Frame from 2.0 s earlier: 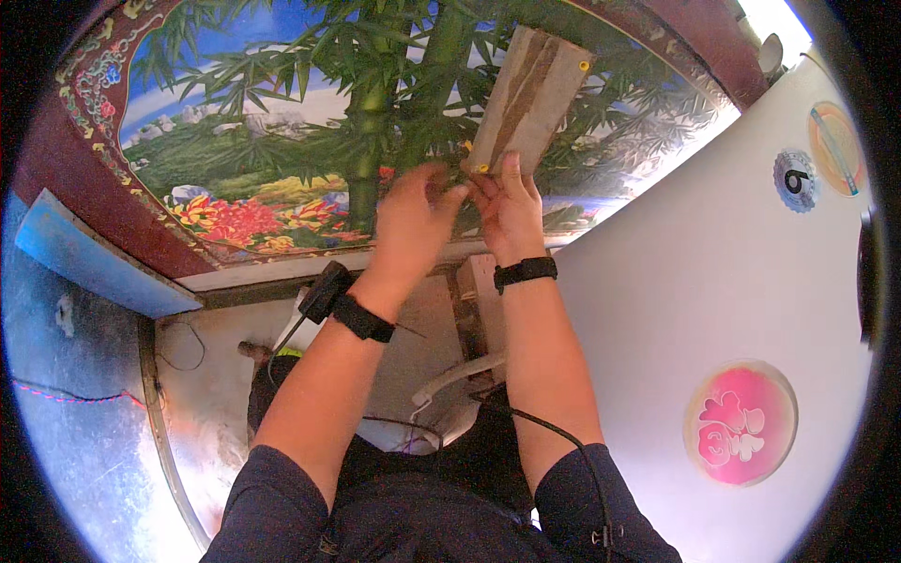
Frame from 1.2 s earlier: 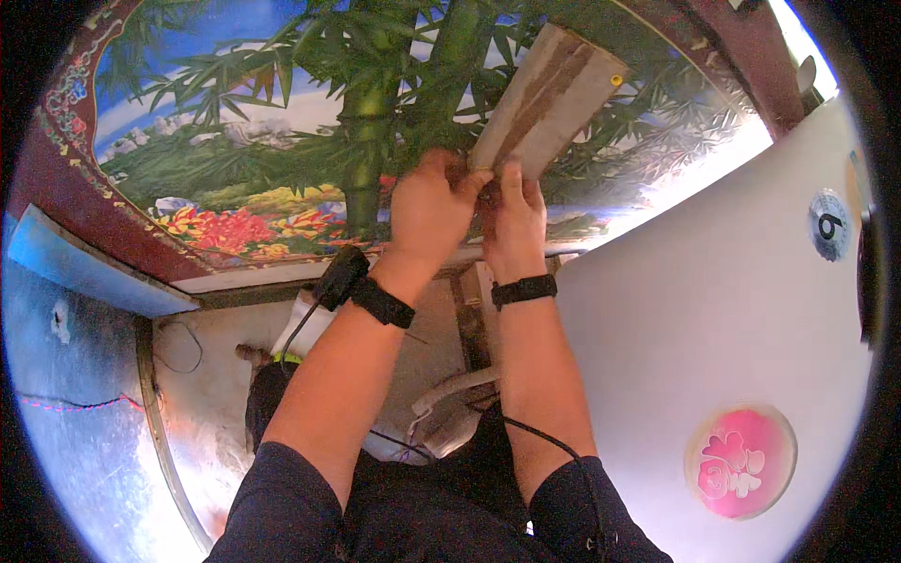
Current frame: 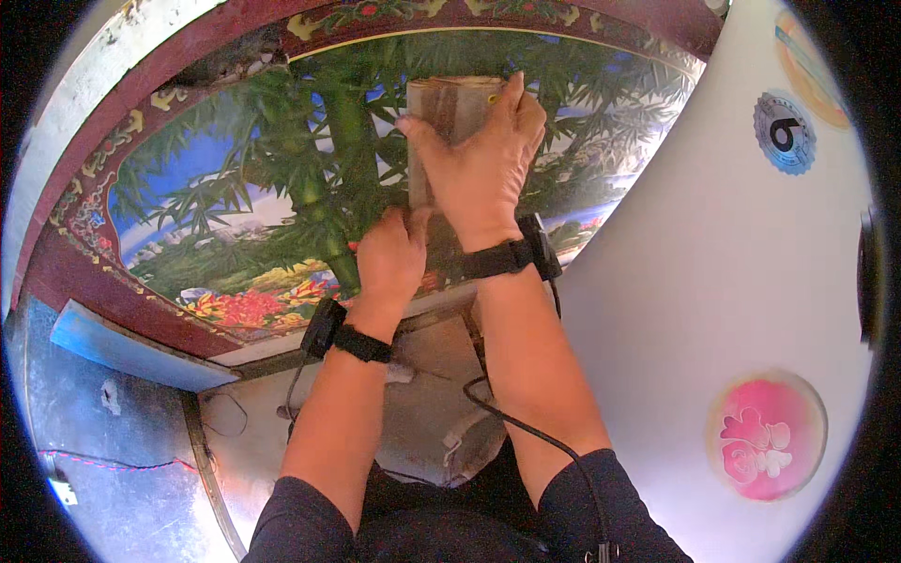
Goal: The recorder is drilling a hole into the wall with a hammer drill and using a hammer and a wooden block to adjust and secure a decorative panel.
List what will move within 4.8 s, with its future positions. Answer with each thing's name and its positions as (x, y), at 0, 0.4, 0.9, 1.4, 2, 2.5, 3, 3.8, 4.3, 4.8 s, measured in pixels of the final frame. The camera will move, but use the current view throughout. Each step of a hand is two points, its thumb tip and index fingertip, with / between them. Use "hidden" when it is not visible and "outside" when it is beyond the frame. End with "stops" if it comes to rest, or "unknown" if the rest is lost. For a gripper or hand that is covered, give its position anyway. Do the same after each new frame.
wooden block with yellow anchors: (448, 124) (445, 140) (447, 137) (447, 143) (442, 145) (439, 140) (457, 150) (467, 164) (478, 165) (488, 165)
hammer with wooden handle: (285, 420) (285, 420) (285, 420) (285, 420) (285, 420) (285, 420) (285, 420) (285, 420) (297, 428) (298, 439)
left hand: (424, 211)/(403, 229) (421, 207)/(396, 222) (426, 154)/(396, 174) (422, 153)/(391, 168) (339, 191)/(316, 206) (344, 193)/(318, 210) (240, 216)/(223, 219) (251, 374)/(241, 374) (306, 446)/(299, 443) (305, 463)/(299, 459)
right hand: (407, 132)/(522, 81) (474, 114)/(515, 91) (490, 109)/(502, 106) (484, 115)/(499, 109) (482, 96)/(498, 89) (491, 97)/(505, 94) (495, 109)/(504, 102) (509, 89)/(519, 67) unknown

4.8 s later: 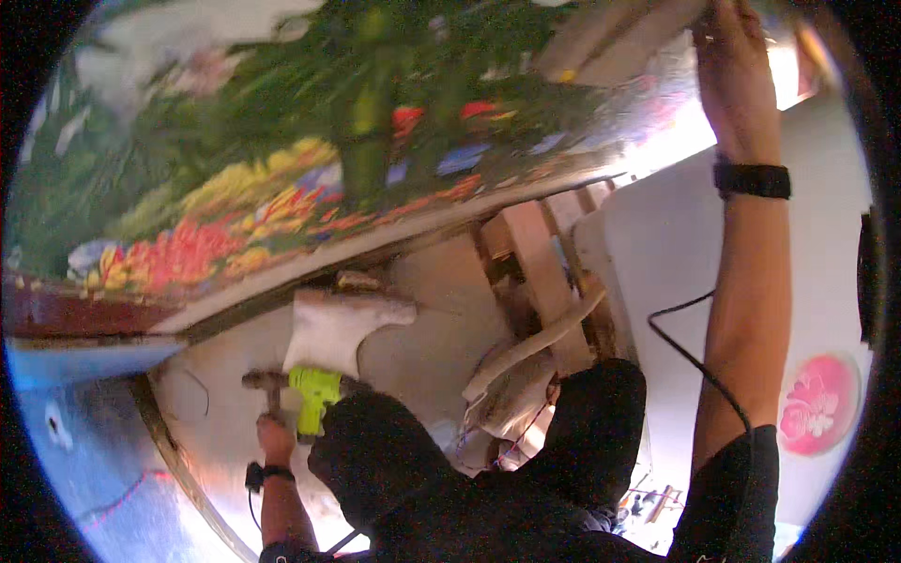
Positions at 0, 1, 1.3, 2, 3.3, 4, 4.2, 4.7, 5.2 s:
wooden block with yellow anchors: (619, 39) outside outside outside outside outside (631, 9) outside outside
hammer with wooden handle: (270, 397) (521, 203) (556, 184) (556, 168) (779, 67) (251, 339) (276, 347) (553, 239) (579, 156)
left hand: (283, 425)/(275, 421) (460, 268)/(429, 210) (496, 230)/(470, 170) (498, 214)/(469, 155) (742, 82)/(708, 20) (266, 375)/(251, 384) (281, 380)/(265, 388) (518, 285)/(486, 242) (537, 196)/(508, 157)
right hand: outside outside outside outside (632, 24)/outside (639, 20)/outside (656, 27)/(696, 7) (651, 13)/outside (645, 2)/outside

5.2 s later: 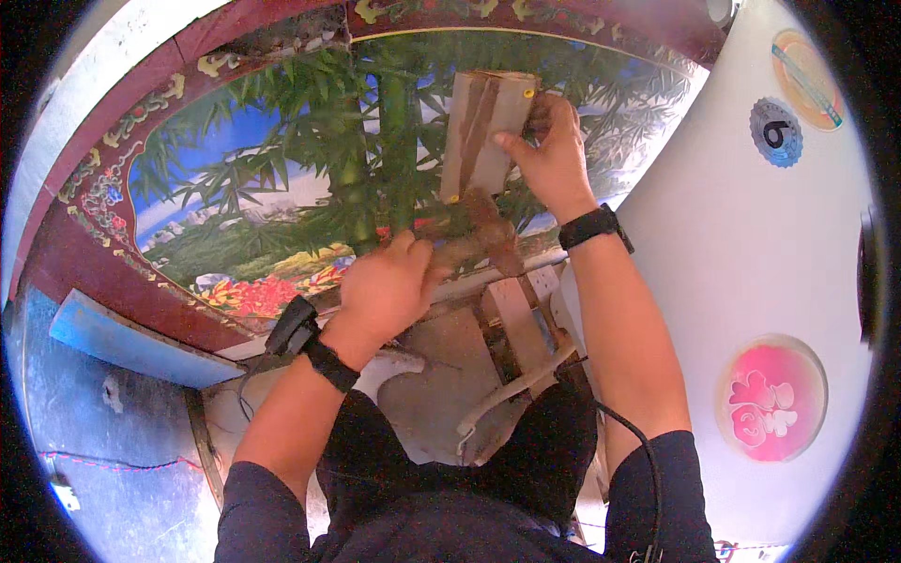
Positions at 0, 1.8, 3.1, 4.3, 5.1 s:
wooden block with yellow anchors: (486, 135) (477, 136) (485, 141) (477, 152) (477, 152)
hammer with wooden handle: (462, 249) (288, 448) (314, 450) stops
left hand: (438, 273)/(422, 256) (305, 458)/(298, 460) (119, 74)/(122, 37) (116, 111)/(139, 26) (95, 137)/(112, 53)
right hand: (498, 138)/(537, 101) (510, 145)/(533, 112) (516, 153)/(527, 130) outside/(554, 561) outside

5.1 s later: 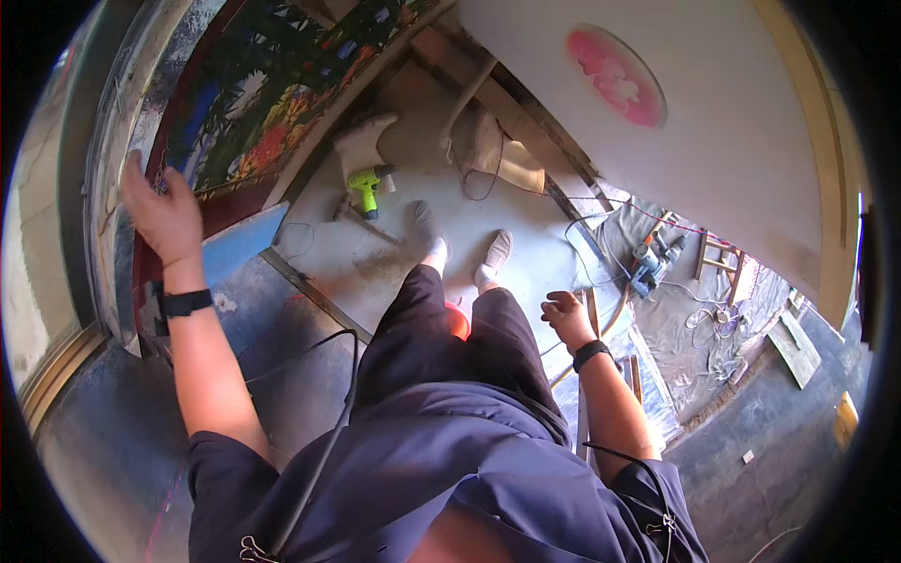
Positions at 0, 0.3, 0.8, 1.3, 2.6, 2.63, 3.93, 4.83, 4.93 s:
left hand: (166, 167)/(137, 149) (271, 240)/(250, 215) (338, 298)/(325, 278) (327, 270)/(319, 250) (344, 256)/(336, 231) (346, 257)/(338, 231) (383, 238)/(384, 214) (585, 278)/(595, 256) (547, 287)/(554, 264)
right hand: (543, 306)/(547, 299) (554, 314)/(557, 307) (551, 315)/(554, 309) (519, 313)/(523, 306) (763, 251)/(766, 244) (763, 251)/(765, 243) (603, 340)/(601, 334) (625, 328)/(632, 318) (663, 286)/(674, 278)

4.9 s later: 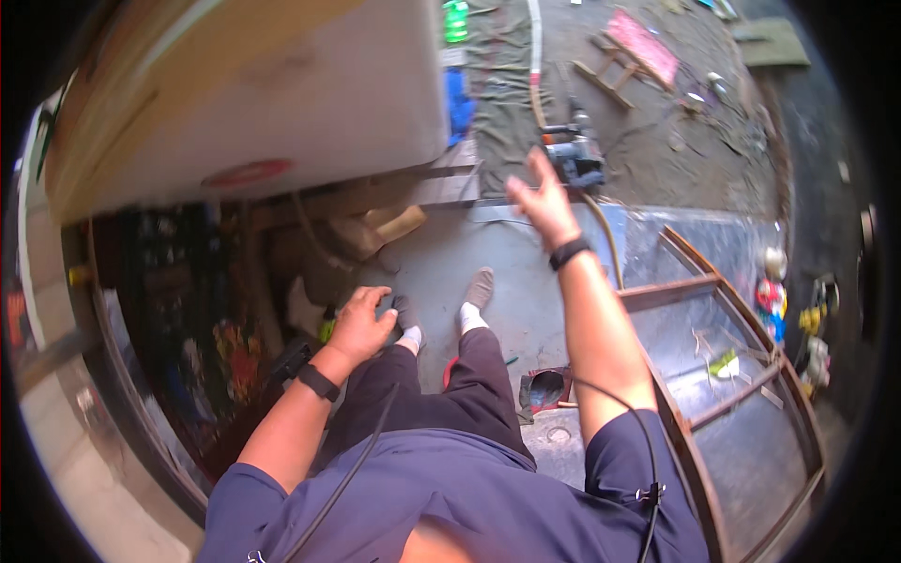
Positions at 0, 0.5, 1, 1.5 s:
red and blue twisted wire: hidden (465, 108) (447, 306) (413, 323)
left hand: (389, 313)/(384, 291) (386, 346)/(369, 315) (375, 377)/(375, 370) (394, 406)/(389, 389)
right hand: (506, 185)/(530, 157) (448, 190)/(445, 200) (700, 144)/(665, 122) (463, 336)/(494, 242)

